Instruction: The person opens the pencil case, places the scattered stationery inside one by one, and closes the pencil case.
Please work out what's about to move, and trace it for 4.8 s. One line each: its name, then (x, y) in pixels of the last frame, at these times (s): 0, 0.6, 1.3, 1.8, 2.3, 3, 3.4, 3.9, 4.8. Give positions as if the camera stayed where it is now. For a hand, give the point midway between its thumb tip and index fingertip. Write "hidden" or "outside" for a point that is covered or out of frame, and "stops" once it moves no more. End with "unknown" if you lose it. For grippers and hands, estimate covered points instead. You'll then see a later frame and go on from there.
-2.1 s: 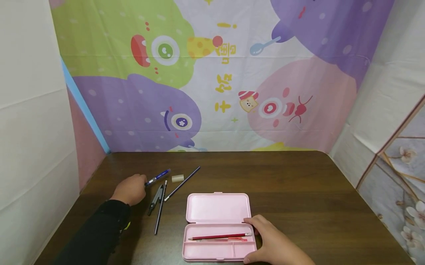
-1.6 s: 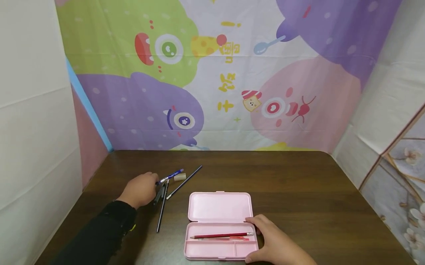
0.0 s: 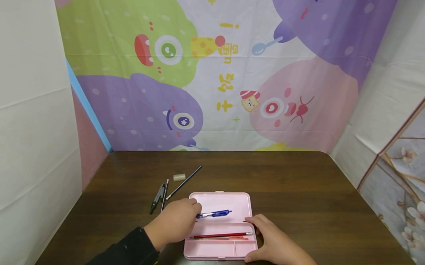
blue pen: (212, 214) (221, 221) (220, 230) (221, 228) (217, 227) stops
left hand: (196, 213) (204, 219) (204, 226) (203, 225) (199, 220) (163, 191) (159, 193) stops

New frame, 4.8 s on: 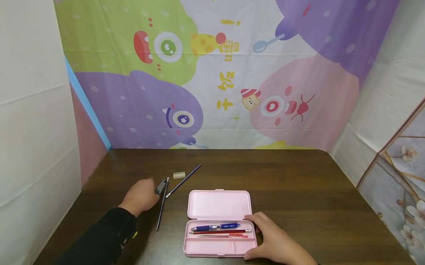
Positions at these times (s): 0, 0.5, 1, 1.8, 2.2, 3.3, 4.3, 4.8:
gray drawing compass: (161, 188) (178, 193) (185, 201) (210, 230) (213, 234) (216, 245) (216, 247) (208, 246)
left hand: (156, 192) (173, 196) (181, 204) (201, 226) (204, 224) (205, 235) (204, 241) (189, 220)

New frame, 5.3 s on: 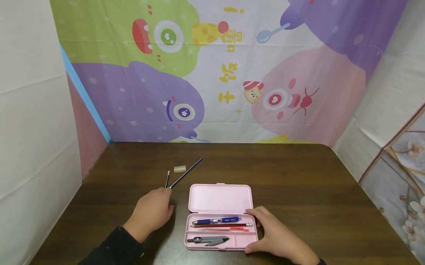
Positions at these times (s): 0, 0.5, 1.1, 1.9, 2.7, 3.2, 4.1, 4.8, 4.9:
dark pencil with white eraser tip: (167, 180) (164, 184) (162, 185) (178, 189) (207, 200) (219, 208) (228, 225) stops
left hand: (171, 198) (159, 198) (156, 203) (166, 198) (191, 210) (199, 212) (206, 215) (210, 221) (210, 221)

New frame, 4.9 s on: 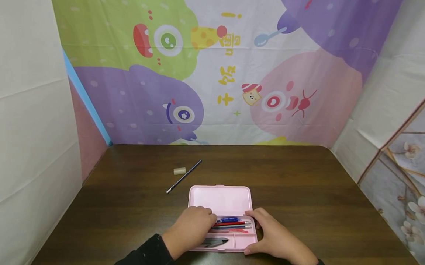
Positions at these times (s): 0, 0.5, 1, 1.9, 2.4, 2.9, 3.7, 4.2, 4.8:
dark pencil with white eraser tip: (228, 227) (227, 227) (226, 227) (219, 228) stops
beige eraser: (179, 171) (179, 171) (179, 171) (179, 171) (179, 171) (184, 170) (182, 171) (186, 169) (217, 183)
left hand: (209, 222) (207, 218) (205, 219) (194, 192) (183, 165) (183, 168) (177, 171) (181, 170) (211, 184)

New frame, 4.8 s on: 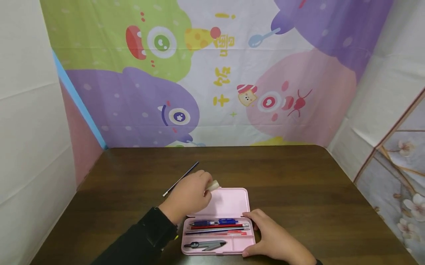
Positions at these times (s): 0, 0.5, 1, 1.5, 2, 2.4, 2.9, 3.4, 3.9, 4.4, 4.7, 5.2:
beige eraser: (213, 185) (240, 228) (243, 237) (246, 241) (247, 241) (246, 242) (246, 242) (243, 243) stops
left hand: (208, 186) (231, 226) (235, 233) (239, 238) (238, 239) (238, 237) (237, 238) (209, 196) (177, 177) (175, 180) (171, 180) (170, 180)

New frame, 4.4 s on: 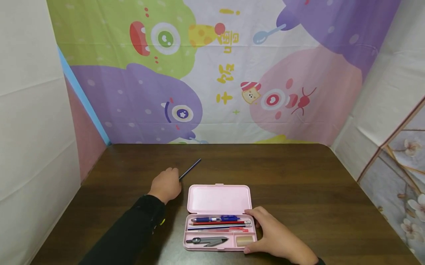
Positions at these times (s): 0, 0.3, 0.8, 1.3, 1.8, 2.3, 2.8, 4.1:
dark pencil with white eraser tip: (189, 170) (187, 170) (187, 170) (187, 171) (191, 169) (208, 183) (222, 214) (225, 224)
left hand: (178, 177) (174, 176) (172, 177) (173, 179) (176, 179) (189, 189) (199, 209) (204, 221)

